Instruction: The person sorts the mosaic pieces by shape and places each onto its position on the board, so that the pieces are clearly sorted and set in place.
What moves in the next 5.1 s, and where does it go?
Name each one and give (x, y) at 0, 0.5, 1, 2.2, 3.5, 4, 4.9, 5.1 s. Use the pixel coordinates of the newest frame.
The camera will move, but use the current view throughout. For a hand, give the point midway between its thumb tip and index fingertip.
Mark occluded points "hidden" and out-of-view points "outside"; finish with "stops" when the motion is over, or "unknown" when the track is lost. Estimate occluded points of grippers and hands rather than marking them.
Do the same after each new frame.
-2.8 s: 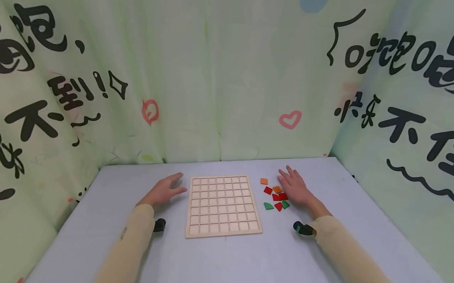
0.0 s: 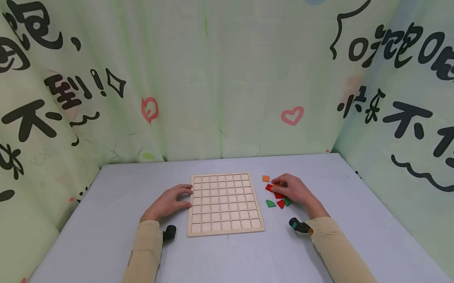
red square tile: (269, 187) (269, 186) (263, 181) (222, 189) (213, 192) stops
right hand: (277, 184) (274, 186) (267, 181) (228, 188) (220, 190) stops

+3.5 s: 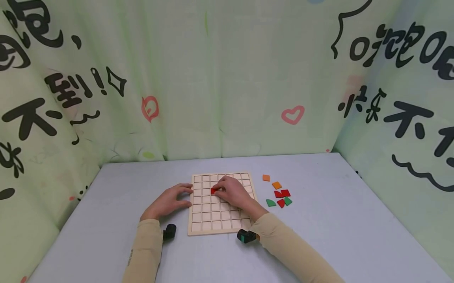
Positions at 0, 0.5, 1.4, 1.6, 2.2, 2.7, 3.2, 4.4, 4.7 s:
right hand: (220, 189) (220, 189) (220, 189) (220, 189) (224, 186) (235, 179) (255, 174) (284, 180) (282, 183)

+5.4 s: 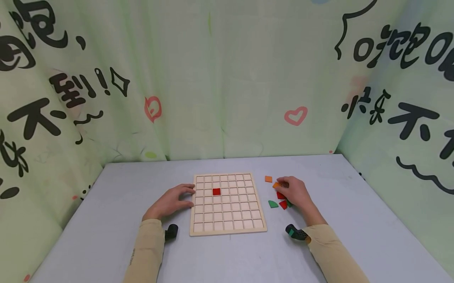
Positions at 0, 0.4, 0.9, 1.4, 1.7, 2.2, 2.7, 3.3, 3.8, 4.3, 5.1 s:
orange square tile: (276, 186) (276, 185) (276, 185) (269, 180) (258, 178) (242, 183) (231, 186) (228, 191) stops
right hand: (281, 183) (281, 184) (280, 182) (273, 178) (263, 176) (246, 181) (237, 184) (233, 189) stops

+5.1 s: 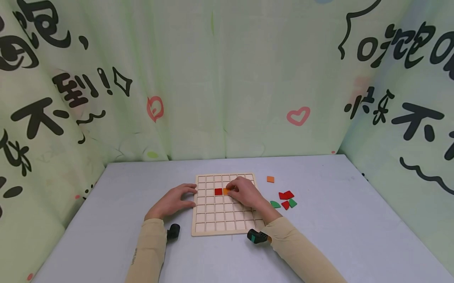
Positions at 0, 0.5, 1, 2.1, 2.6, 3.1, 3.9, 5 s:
orange square tile: (270, 179) (270, 179) (270, 179) (270, 179) (270, 178) (268, 180) (266, 180) (239, 189)
right hand: (233, 189) (233, 189) (235, 186) (284, 177) (276, 177) (273, 177) (269, 178) (243, 188)

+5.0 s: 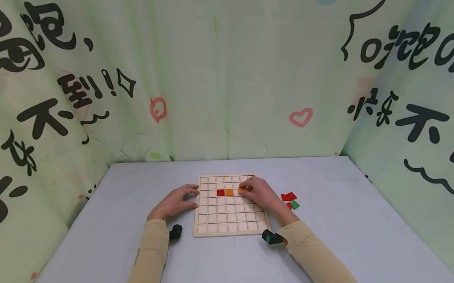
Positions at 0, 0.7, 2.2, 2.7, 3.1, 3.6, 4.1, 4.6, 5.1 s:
right hand: (245, 189) (242, 190) (243, 191) (244, 190) (248, 189) (271, 188) (293, 186) (297, 190) (295, 192)

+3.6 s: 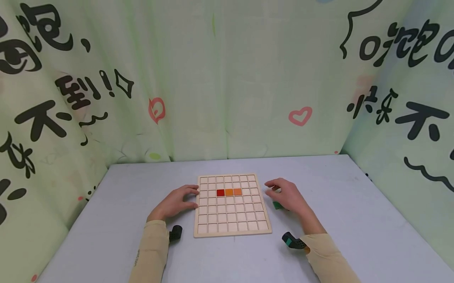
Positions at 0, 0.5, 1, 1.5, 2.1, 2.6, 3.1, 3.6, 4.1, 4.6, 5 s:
red square tile: (291, 195) (291, 195) (291, 195) (290, 195) (290, 194) (291, 191) (291, 191) (287, 185) (273, 184) (255, 187) (250, 191)
right hand: (271, 187) (293, 185) (296, 189) (295, 192) (295, 194) (294, 191) (294, 190) (290, 183) (277, 183) (259, 187) (255, 189)

